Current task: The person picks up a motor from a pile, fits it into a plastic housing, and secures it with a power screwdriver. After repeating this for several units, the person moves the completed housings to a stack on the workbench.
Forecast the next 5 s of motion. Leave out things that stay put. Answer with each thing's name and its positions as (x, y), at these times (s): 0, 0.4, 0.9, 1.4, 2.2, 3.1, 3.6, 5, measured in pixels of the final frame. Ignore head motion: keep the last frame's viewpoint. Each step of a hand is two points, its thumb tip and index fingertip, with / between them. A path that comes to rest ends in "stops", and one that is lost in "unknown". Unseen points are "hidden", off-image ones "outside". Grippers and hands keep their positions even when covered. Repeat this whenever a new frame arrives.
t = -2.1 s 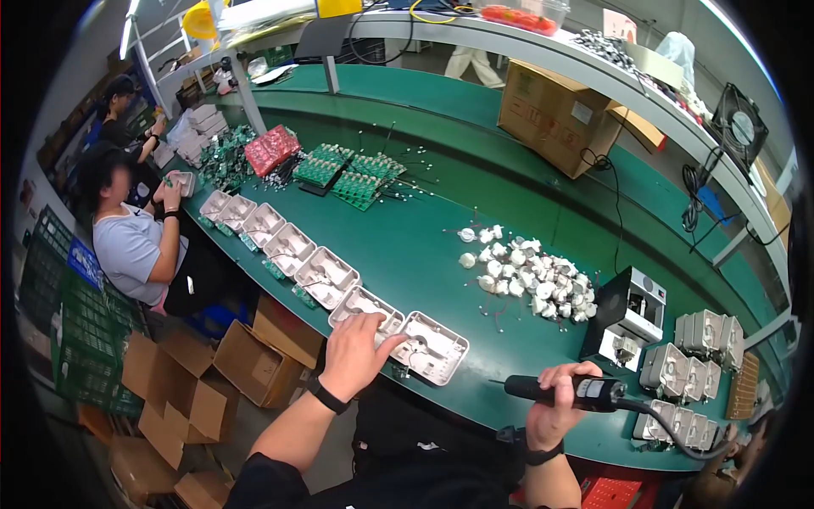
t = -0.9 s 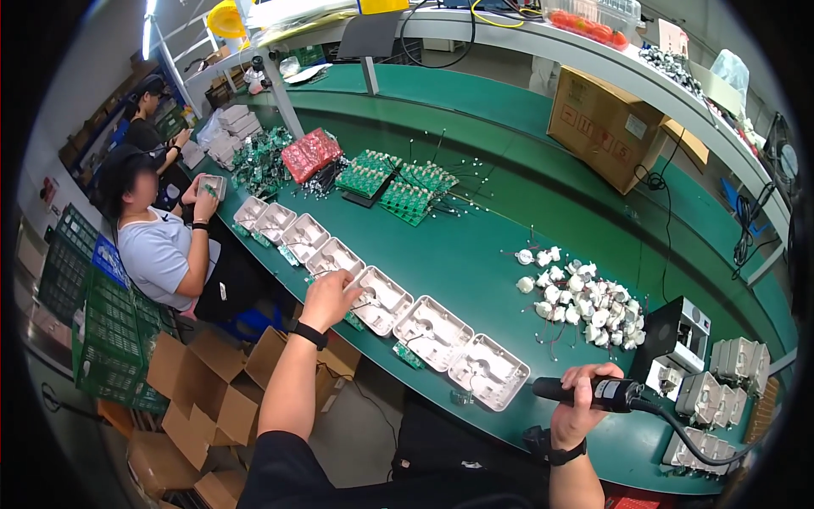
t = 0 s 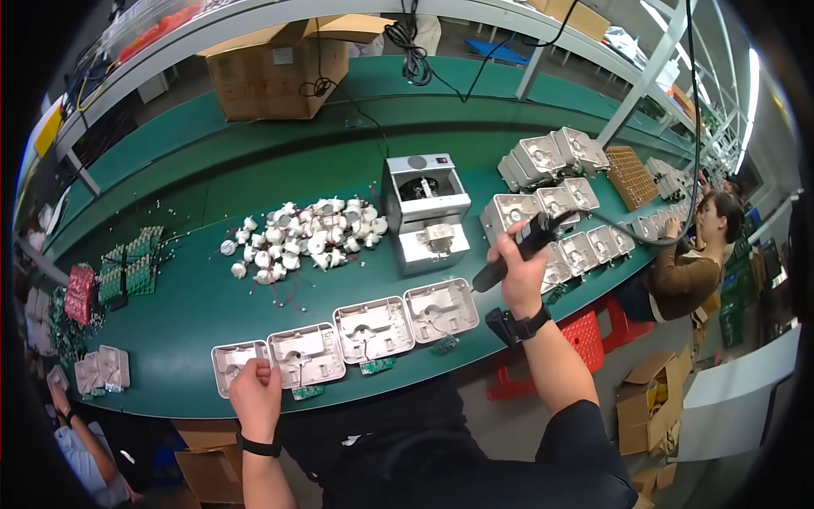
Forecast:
black power screwdriver: (515, 251) (490, 228) (484, 246) (484, 239) stops
small white motor with wires: hidden hidden hidden hidden hidden (377, 389) (383, 394) (447, 310)
small white motor with wires: hidden hidden hidden hidden hidden (352, 400) (366, 414) (376, 387)
small white motor with wires: hidden hidden hidden hidden hidden (367, 410) (379, 422) (378, 407)
small white motor with wires: hidden hidden hidden hidden (217, 276) (348, 421) (357, 429) (363, 418)
left hand: (274, 370)/(266, 367) (277, 356)/(270, 353) (244, 298)/(230, 276) (255, 280)/(255, 227) (225, 275)/(219, 267) (349, 380)/(375, 374) (360, 385)/(391, 389) (371, 382)/(393, 380)
right hand: (500, 236)/(509, 229) (483, 199)/(484, 205) (484, 214)/(493, 208) (516, 244)/(530, 224) (493, 289)/(504, 263) (386, 403)/(367, 380) (391, 401)/(373, 389) (452, 319)/(448, 303)

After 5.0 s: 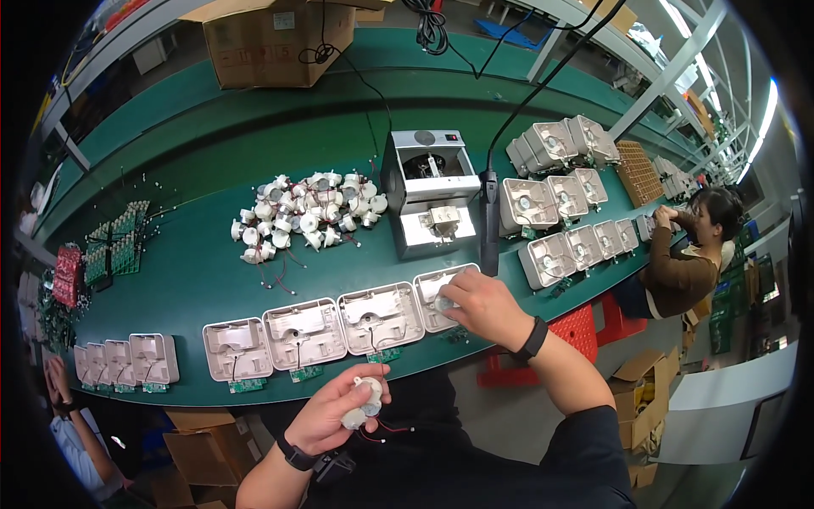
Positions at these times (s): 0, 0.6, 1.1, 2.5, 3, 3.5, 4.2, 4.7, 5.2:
small white motor with wires: (369, 387) (368, 374) (375, 371) (365, 322) stops
small white motor with wires: (370, 406) (368, 401) (363, 396) (334, 389) (341, 387) (323, 400) (301, 412) (289, 340) (287, 339)
small white motor with wires: (354, 417) (353, 413) (351, 408) (336, 414) (335, 421) (326, 426) (300, 422) (300, 427) (290, 426)
left hand: (363, 380)/(386, 377) (357, 365)/(387, 359) (358, 368)/(383, 356) (323, 375)/(348, 373) (330, 389)/(347, 379) (315, 404)/(340, 386) (325, 424)/(314, 398) (285, 422)/(297, 412) (287, 437)/(280, 407)
right hand: (450, 312)/(447, 296) (443, 311)/(447, 300) (413, 349)/(410, 331) (399, 327)/(400, 300) (352, 398)/(332, 372) (335, 417)/(311, 390) (314, 422)/(297, 402) (306, 348)/(298, 333) (315, 347)/(309, 332)

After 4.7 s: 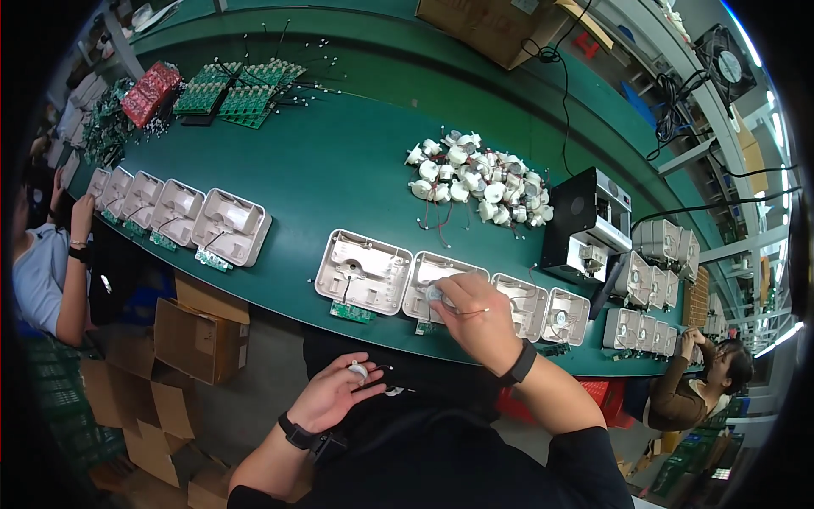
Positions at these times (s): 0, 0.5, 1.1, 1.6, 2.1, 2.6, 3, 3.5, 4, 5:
black power screwdriver: (607, 285) (607, 285) (607, 285) (607, 285) (607, 285) (607, 285) (607, 285) (599, 276) (628, 299) (665, 316)
small white motor with wires: (357, 372) (375, 373) (392, 351) (388, 358) (391, 356) (341, 273) (347, 267) (321, 262) stops
left hand: (355, 364)/(368, 357) (380, 386)/(388, 352) (404, 372)/(399, 344) (399, 375)/(388, 342) (400, 370)/(399, 343) (347, 284)/(340, 264) (347, 282)/(343, 253) (319, 265)/(298, 222) (321, 261)/(301, 230) (322, 261)/(302, 237)
right hand: (437, 306)/(442, 289) (447, 308)/(454, 293) (415, 387)/(409, 343) (417, 369)/(413, 366) (409, 367)/(407, 359) (480, 380)/(488, 357) (572, 360)/(582, 346) (619, 241)/(637, 237) (651, 275)/(658, 266) (674, 297)/(677, 292)

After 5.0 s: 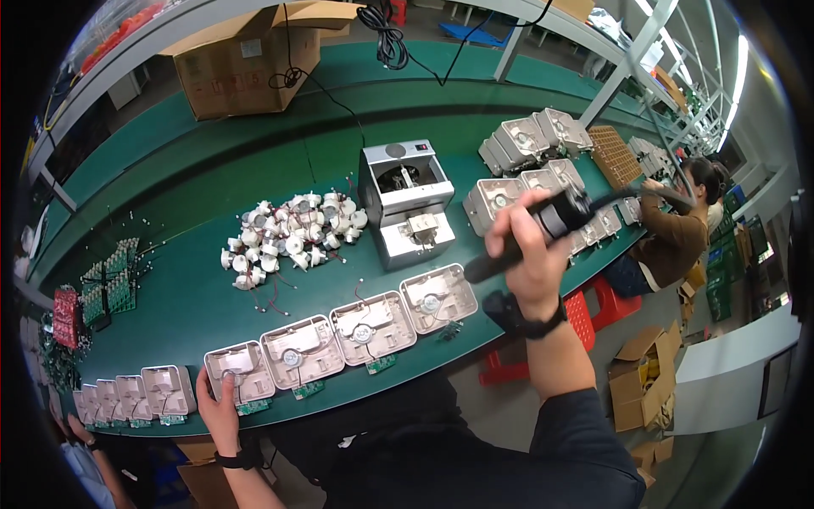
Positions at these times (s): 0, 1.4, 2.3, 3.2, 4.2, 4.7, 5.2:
black power screwdriver: (528, 235) (508, 252) (514, 268) (504, 263) (496, 259) (459, 281) (494, 209)
left hand: (228, 378)/(210, 368) (227, 376)/(209, 364) (256, 376)/(235, 367) (262, 373)/(239, 364) (267, 362)/(247, 353) stops
right hand: (514, 213)/(518, 203) (481, 237)/(486, 226) (495, 258)/(502, 243) (481, 253)/(487, 245) (477, 247)/(480, 233) (438, 275)/(444, 259) (476, 186)/(480, 177)

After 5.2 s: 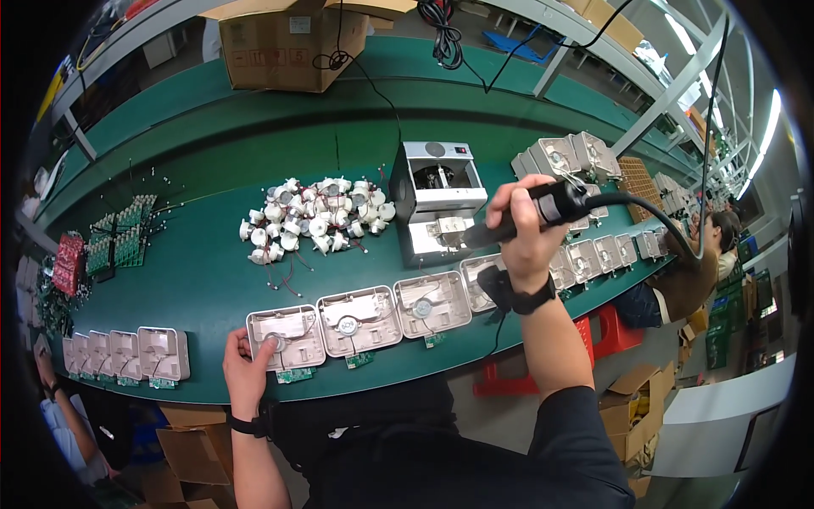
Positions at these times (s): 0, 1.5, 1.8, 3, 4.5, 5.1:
black power screwdriver: (528, 215) (478, 289) (487, 284) (481, 280) (440, 311) (425, 306)
left hand: (271, 339)/(254, 331) (291, 342)/(271, 332) (308, 342)/(286, 334) (289, 342)/(264, 327) (370, 361)/(364, 334) (379, 363)/(375, 334)
right hand: (513, 191)/(517, 184) (451, 284)/(461, 269) (470, 275)/(480, 261) (467, 274)/(465, 251) (411, 318)/(423, 286) (389, 311)/(403, 285)

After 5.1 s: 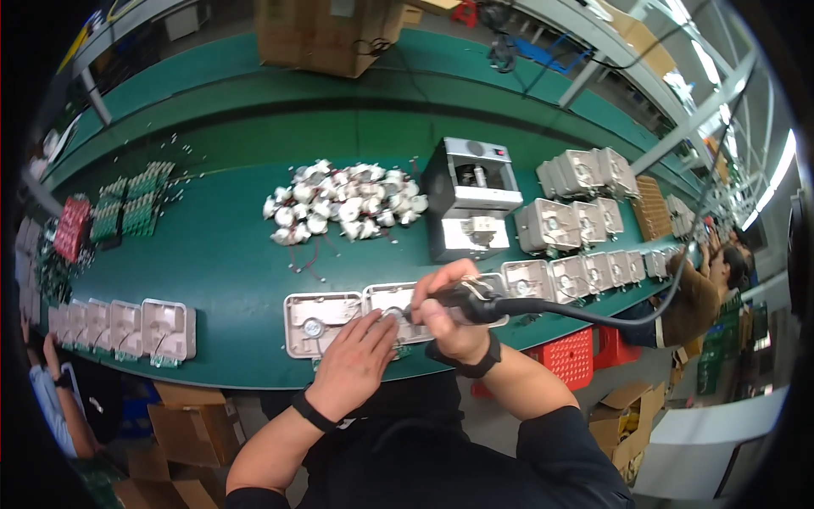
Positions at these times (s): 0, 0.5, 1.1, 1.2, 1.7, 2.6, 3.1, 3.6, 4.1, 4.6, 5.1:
black power screwdriver: (455, 304) (560, 214) (481, 300) (450, 298) (423, 300) (548, 198) (498, 290) (414, 342) (364, 323) (333, 310) (549, 203)
left hand: (396, 355)/(395, 326) (327, 333)/(312, 303) (302, 333)/(284, 309) (303, 334)/(283, 310) (306, 334)/(285, 312) (305, 336)/(288, 317) (312, 337)/(287, 315) (355, 369)/(341, 342) (317, 334)/(290, 304) (309, 335)/(285, 305) (311, 342)/(279, 304)
right hand: (420, 306)/(435, 281) (550, 192)/(552, 186) (468, 298)/(470, 266) (416, 303)/(428, 270) (380, 308)/(393, 283) (535, 179)/(537, 173) (507, 276)/(494, 245) (413, 357)/(404, 302) (325, 336)/(334, 301) (306, 319)/(316, 297) (542, 176)/(535, 186)

